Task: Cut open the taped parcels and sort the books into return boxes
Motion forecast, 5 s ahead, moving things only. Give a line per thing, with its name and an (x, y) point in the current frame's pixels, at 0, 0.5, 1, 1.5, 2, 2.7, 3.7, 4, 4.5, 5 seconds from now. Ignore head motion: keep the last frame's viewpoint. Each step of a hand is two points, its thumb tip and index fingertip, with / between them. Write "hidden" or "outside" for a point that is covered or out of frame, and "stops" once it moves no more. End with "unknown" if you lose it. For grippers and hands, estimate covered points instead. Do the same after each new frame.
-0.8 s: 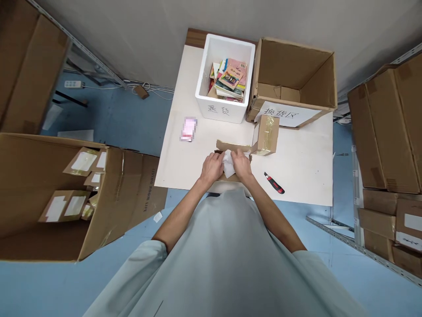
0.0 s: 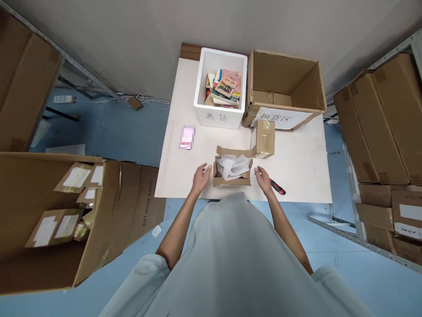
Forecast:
small open cardboard box: (232, 169) (240, 173) (282, 211) (275, 219) stops
white packing sheet: (233, 166) (242, 170) (310, 220) (321, 236) hidden hidden hidden hidden hidden hidden
taped cardboard parcel: (264, 138) (264, 138) (264, 138) (264, 138) (264, 138) (258, 149) (245, 155) (240, 157) (232, 169) (235, 171)
left hand: (210, 165)/(208, 163) (222, 169)/(222, 167) (299, 208)/(298, 201) (318, 225)/(311, 220) (271, 186)/(270, 182) (228, 165)/(230, 165) (235, 163)/(234, 160) (232, 173)/(224, 159) (219, 187)/(214, 174) (215, 172)/(216, 170)
right hand: (254, 167)/(254, 166) (261, 180)/(256, 179) (326, 247)/(313, 238) (338, 250)/(327, 245) (281, 165)/(278, 164) (253, 158)/(259, 161) unknown

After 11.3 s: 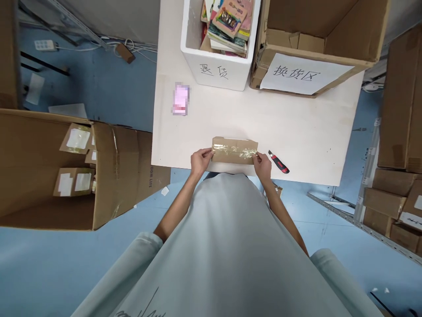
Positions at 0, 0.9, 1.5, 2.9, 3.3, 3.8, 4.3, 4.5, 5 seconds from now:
taped cardboard parcel: (235, 151) (233, 147) (230, 148) (234, 148) (237, 148) (238, 148) (235, 146) (230, 146) (228, 145)
red and black utility knife: (279, 162) (270, 159) (219, 152) (267, 151) (276, 157) (283, 159) (257, 155) (241, 156) (214, 158)
left hand: (214, 152)/(213, 150) (215, 150)/(217, 144) (215, 152)/(218, 145) (213, 150)/(216, 143) (228, 153)/(226, 138) (249, 160)/(256, 132) (229, 165)/(220, 132) (222, 156)/(217, 135) (216, 142)/(215, 138)
right hand: (254, 154)/(253, 154) (271, 159)/(272, 154) (224, 154)/(226, 149) (271, 153)/(270, 153) (274, 160)/(272, 160) (277, 153)/(272, 156) (253, 154)/(250, 153) (240, 157)/(238, 153) (220, 163)/(219, 157)

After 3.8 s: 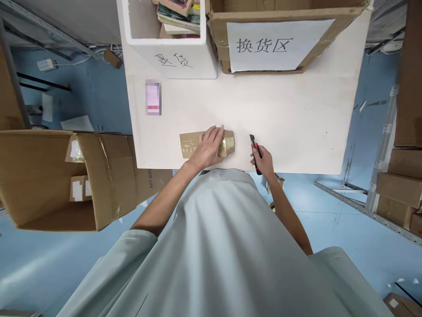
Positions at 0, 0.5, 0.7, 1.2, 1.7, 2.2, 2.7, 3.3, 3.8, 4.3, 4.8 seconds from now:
taped cardboard parcel: (207, 144) (201, 144) (195, 145) (192, 144) (191, 145) (194, 146) (198, 144) stops
red and black utility knife: (255, 153) (211, 154) (196, 156) (164, 161) (161, 160) (170, 163) (182, 169) (209, 151) (208, 150) (213, 162) (212, 154)
left hand: (223, 156)/(224, 125) (198, 164)/(182, 130) (186, 156)/(181, 133) (180, 141)/(180, 137) (179, 141)/(180, 138) (180, 142)/(182, 138) (180, 140)/(183, 134) (212, 149)/(218, 143) stops
right hand: (253, 146)/(251, 149) (217, 151)/(219, 149) (205, 156)/(207, 151) (182, 164)/(185, 157) (179, 162)/(183, 154) (184, 169)/(189, 162) (196, 173)/(201, 163) (218, 155)/(219, 148) (218, 152)/(220, 146) (223, 168)/(229, 160) (221, 160)/(227, 150)

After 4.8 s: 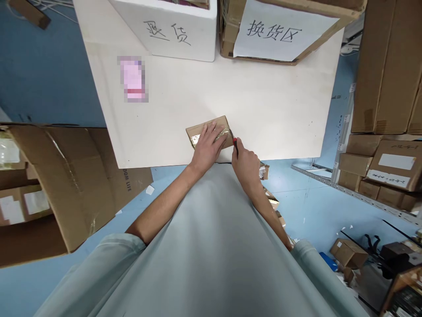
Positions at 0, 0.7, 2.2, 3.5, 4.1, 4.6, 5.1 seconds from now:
taped cardboard parcel: (209, 134) (188, 142) (206, 139) (222, 140) (223, 142) (232, 139) (239, 134)
red and black utility knife: (235, 144) (235, 137) (202, 142) (251, 144) (252, 146) (260, 143) (266, 137)
left hand: (224, 141)/(229, 136) (197, 157)/(187, 135) (188, 144)/(189, 135) (199, 145)/(199, 135) (199, 145)/(200, 134) (243, 155)/(248, 126) (230, 153)/(224, 112)
right hand: (236, 150)/(238, 141) (232, 134)/(231, 137) (201, 144)/(206, 142) (257, 147)/(252, 147) (252, 146)/(248, 145) (260, 142)/(253, 141) (264, 137)/(257, 135)

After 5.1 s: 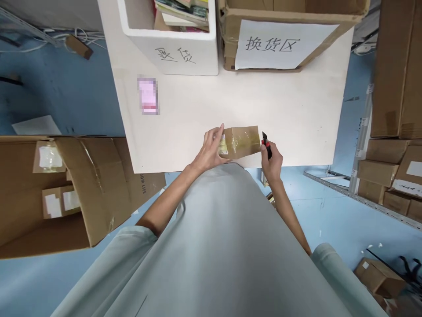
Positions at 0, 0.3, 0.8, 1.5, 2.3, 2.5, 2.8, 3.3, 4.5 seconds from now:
taped cardboard parcel: (239, 143) (219, 148) (209, 149) (210, 149) (214, 150) (214, 149) (213, 151) (213, 149) (214, 153)
red and black utility knife: (266, 145) (236, 149) (220, 160) (199, 160) (204, 180) (228, 168) (243, 161) (237, 154) (235, 164)
left hand: (231, 161)/(224, 122) (213, 168)/(202, 130) (197, 141)/(200, 139) (196, 141)/(198, 139) (195, 141)/(198, 139) (194, 140)/(196, 136) (222, 153)/(225, 147) (231, 155)/(232, 152) (228, 158)/(232, 157)
right hand: (263, 145)/(258, 143) (233, 149)/(232, 147) (212, 162)/(216, 155) (195, 163)/(202, 156) (202, 182)/(206, 175) (223, 172)/(227, 165) (242, 164)/(240, 160) (238, 157)/(235, 152) (236, 169)/(238, 163)

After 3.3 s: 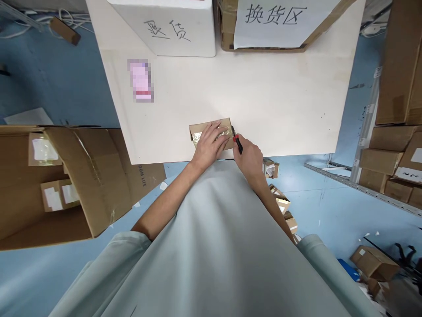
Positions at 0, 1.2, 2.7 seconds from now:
red and black utility knife: (237, 140) (235, 151) (235, 147)
right hand: (238, 144)/(235, 139) (236, 156)/(238, 150) (236, 154)/(237, 143)

